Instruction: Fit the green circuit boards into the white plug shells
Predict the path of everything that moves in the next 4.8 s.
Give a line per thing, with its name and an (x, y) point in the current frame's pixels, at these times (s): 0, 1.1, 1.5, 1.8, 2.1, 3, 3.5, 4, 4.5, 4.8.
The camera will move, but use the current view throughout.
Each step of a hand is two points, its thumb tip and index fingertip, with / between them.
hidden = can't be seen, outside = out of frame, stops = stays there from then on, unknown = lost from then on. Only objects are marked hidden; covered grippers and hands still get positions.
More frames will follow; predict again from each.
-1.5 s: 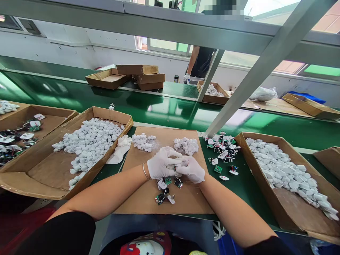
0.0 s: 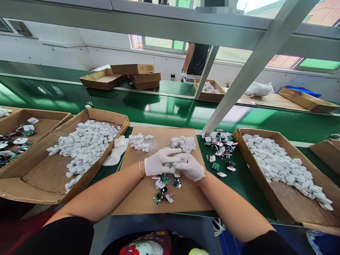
green circuit board with wired white plug: (171, 165) (174, 167) (176, 168) (176, 162) (176, 161) (175, 169) (175, 169) (176, 158) (175, 159) (173, 163)
white plug shell: (168, 164) (174, 164) (174, 162) (171, 160) (171, 159) (173, 165) (172, 165) (172, 156) (172, 159) (172, 160)
left hand: (176, 173)/(183, 161) (178, 171)/(181, 156) (178, 170)/(180, 154) (175, 168)/(178, 151) (176, 166)/(178, 154) (181, 176)/(185, 161) (178, 176)/(182, 159) (174, 164)/(178, 149) (173, 163)/(180, 153) (174, 155)/(179, 151)
right hand: (175, 167)/(171, 165) (177, 160)/(176, 169) (176, 159)/(176, 167) (177, 161)/(173, 163) (176, 162)/(172, 159) (173, 164)/(176, 170) (172, 165)/(173, 168) (176, 160)/(173, 157) (174, 161)/(172, 158) (171, 162)/(170, 155)

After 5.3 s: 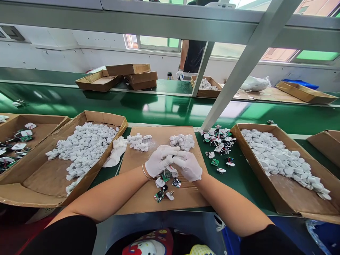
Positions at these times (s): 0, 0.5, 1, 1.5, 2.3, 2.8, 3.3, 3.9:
left hand: (173, 161)/(180, 154) (176, 167)/(179, 153) (177, 162)/(179, 153) (176, 162)/(180, 156) (177, 170)/(178, 162) (177, 170)/(174, 165) (173, 157)/(173, 148) (175, 162)/(176, 155)
right hand: (172, 159)/(170, 159) (175, 159)/(175, 164) (172, 157)/(171, 162) (172, 157)/(171, 165) (170, 165)/(171, 166) (169, 164)/(173, 168) (173, 154)/(171, 156) (171, 156)/(169, 160)

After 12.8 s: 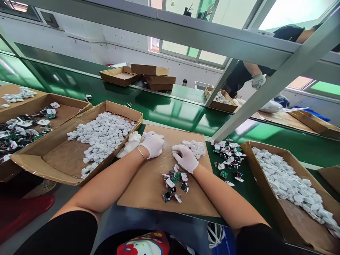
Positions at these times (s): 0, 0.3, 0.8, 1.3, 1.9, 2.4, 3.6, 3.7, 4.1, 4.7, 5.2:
green circuit board with wired white plug: (185, 187) (185, 187) (185, 187) (185, 187) (185, 187) (185, 187) (185, 187) (185, 187) (185, 187) (179, 143) (176, 153)
left hand: (161, 149)/(163, 143) (168, 142)/(164, 144) (162, 148)/(161, 147) (174, 155)/(170, 149) (171, 155)/(169, 149) (175, 159)/(171, 151) (165, 146)/(165, 145) (166, 149)/(169, 147) (176, 169)/(181, 172) (172, 144)/(172, 142) (173, 158)/(179, 147)
right hand: (175, 154)/(172, 150) (175, 152)/(175, 148) (174, 152)/(174, 148) (176, 152)/(173, 148) (176, 150)/(175, 148) (172, 155)/(173, 150) (181, 146)/(180, 142) (180, 147)/(179, 143) (182, 144)/(183, 140) (184, 147)/(182, 140) (179, 153)/(174, 154)

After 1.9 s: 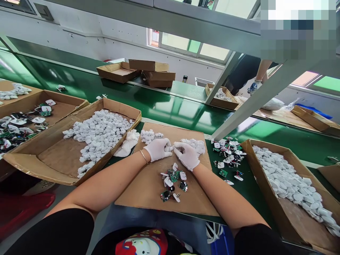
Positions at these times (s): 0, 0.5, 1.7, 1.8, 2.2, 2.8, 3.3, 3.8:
green circuit board with wired white plug: (183, 186) (183, 186) (183, 186) (183, 186) (183, 186) (178, 141) (174, 152) (171, 144)
left hand: (170, 154)/(168, 147) (173, 158)/(170, 149) (164, 145)/(164, 144) (165, 148)/(168, 146) (174, 167)/(180, 171) (171, 142)/(171, 141) (172, 157)/(178, 145) (172, 149)/(174, 142)
right hand: (175, 149)/(173, 147) (171, 154)/(172, 148) (180, 144)/(179, 141) (179, 146)/(178, 142) (180, 143)/(182, 139) (182, 145)/(181, 139) (178, 152)/(173, 153) (180, 148)/(181, 139)

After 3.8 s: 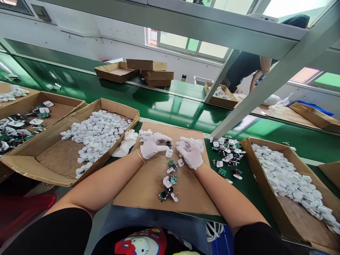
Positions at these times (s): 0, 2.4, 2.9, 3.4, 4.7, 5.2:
green circuit board with wired white plug: (168, 144) (172, 147) (172, 149) (172, 150) (168, 155) (171, 154)
white plug shell: (181, 145) hidden (177, 149) (176, 150) (173, 155) (175, 154)
left hand: (170, 149)/(171, 142) (171, 153)/(172, 142) (171, 154)/(173, 144) (174, 156)/(174, 148) (177, 167)/(178, 161) (174, 162)/(179, 152)

